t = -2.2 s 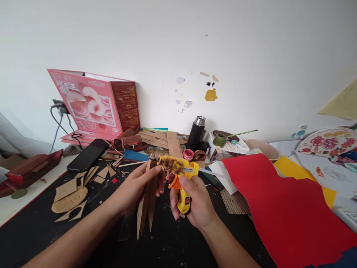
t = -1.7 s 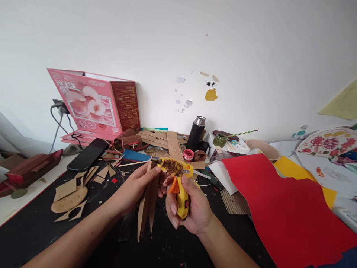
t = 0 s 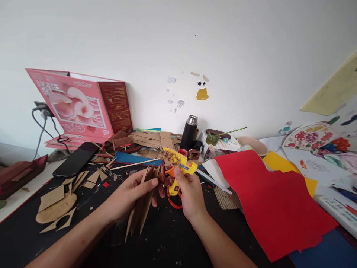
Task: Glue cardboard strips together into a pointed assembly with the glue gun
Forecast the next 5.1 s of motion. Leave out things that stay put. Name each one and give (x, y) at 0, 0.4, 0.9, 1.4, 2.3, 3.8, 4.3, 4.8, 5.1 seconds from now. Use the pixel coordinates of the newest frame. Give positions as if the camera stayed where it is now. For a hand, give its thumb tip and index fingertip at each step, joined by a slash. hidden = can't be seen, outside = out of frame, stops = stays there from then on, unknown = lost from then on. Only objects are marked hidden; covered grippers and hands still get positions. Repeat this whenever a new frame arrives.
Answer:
yellow hot glue gun: (179, 163) (176, 163) (177, 166) (185, 163) (173, 170) (168, 174) (169, 172) stops
pointed cardboard strip assembly: (143, 201) (148, 208) (147, 213) (134, 191) (138, 190) stops
left hand: (161, 178)/(163, 183) (174, 195)/(173, 198) (167, 193)/(173, 202) (147, 156)/(152, 166) (153, 162)/(153, 166) (157, 176)/(155, 168) (158, 176)/(156, 170) stops
right hand: (175, 165)/(168, 171) (172, 165)/(165, 178) (174, 167)/(159, 180) (178, 161)/(167, 170) (165, 174)/(163, 183) (160, 178)/(157, 187) (161, 177)/(161, 188) (162, 176)/(163, 187) (163, 176)/(165, 187)

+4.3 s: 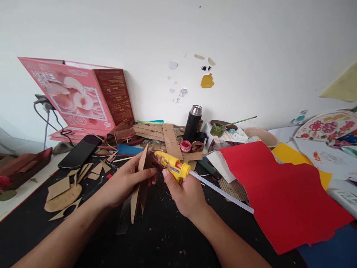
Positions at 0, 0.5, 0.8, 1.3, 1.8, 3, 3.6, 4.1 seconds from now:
yellow hot glue gun: (172, 165) (173, 164) (173, 164) (174, 163) (172, 164) (176, 163) stops
right hand: (164, 170)/(164, 180) (165, 169)/(166, 180) (165, 169)/(168, 180) (165, 169)/(169, 181) (164, 170)/(163, 178) (166, 168)/(166, 177) (167, 166)/(166, 174) (169, 165)/(166, 169)

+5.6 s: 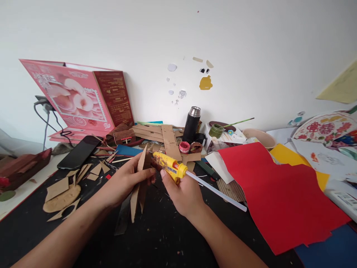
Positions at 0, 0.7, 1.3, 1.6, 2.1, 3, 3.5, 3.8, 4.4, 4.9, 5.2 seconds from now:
yellow hot glue gun: (169, 165) (166, 171) (151, 184) (146, 190) (143, 196) (151, 203) stops
pointed cardboard strip assembly: (139, 183) (117, 160) (119, 163) (121, 165) (125, 166) (145, 187) (152, 188) (153, 192) stops
left hand: (158, 168)/(157, 161) (123, 137)/(124, 137) (123, 137)/(132, 138) (126, 138)/(135, 144) (132, 142)/(139, 151) (163, 168)/(162, 163) (163, 168)/(159, 161) (160, 167)/(155, 165) (158, 165)/(154, 164) (160, 165)/(155, 166) (161, 164)/(155, 167)
right hand: (163, 171)/(163, 180) (158, 175)/(162, 182) (153, 188)/(159, 186) (145, 198)/(156, 190) (142, 206)/(155, 191) (165, 165)/(164, 169) (166, 168)/(168, 175) (165, 169)/(167, 176) (167, 166)/(165, 169) stops

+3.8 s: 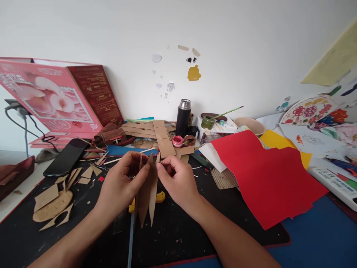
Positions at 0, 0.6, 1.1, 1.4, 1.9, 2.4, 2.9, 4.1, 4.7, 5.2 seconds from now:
pointed cardboard strip assembly: (147, 189) (147, 189) (146, 191) (147, 191) (147, 191) (148, 191) (147, 190) (146, 192) (144, 192) (139, 195)
right hand: (158, 166)/(160, 172) (159, 162)/(157, 165) (159, 164)/(156, 166) (159, 165)/(156, 166) (159, 164)/(157, 166) (159, 164)/(157, 166) (159, 164)/(158, 167) (158, 164)/(158, 167) (158, 165)/(156, 167) (159, 162)/(153, 164)

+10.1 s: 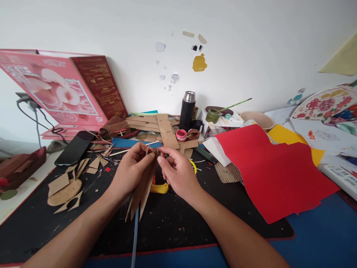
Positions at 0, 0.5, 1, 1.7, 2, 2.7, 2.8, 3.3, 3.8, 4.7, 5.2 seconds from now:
pointed cardboard strip assembly: (143, 185) (143, 185) (143, 186) (142, 186) (142, 187) (141, 187) (140, 186) (137, 179) (135, 183) (142, 173) (142, 175)
left hand: (158, 152)/(150, 155) (158, 152)/(149, 154) (158, 152)/(149, 154) (156, 151)/(149, 153) (157, 151)/(148, 153) (156, 151)/(147, 154) (155, 152)/(148, 154) (152, 150)/(147, 156) (151, 150)/(146, 156) (151, 154)/(147, 160) unknown
right hand: (158, 157)/(155, 151) (158, 157)/(156, 151) (157, 159)/(155, 151) (155, 160)/(155, 150) (156, 160)/(156, 150) (156, 161)/(155, 150) (155, 161)/(154, 152) (155, 163)/(153, 159) (153, 165)/(153, 158) (152, 169)/(151, 157) (155, 164)/(153, 154)

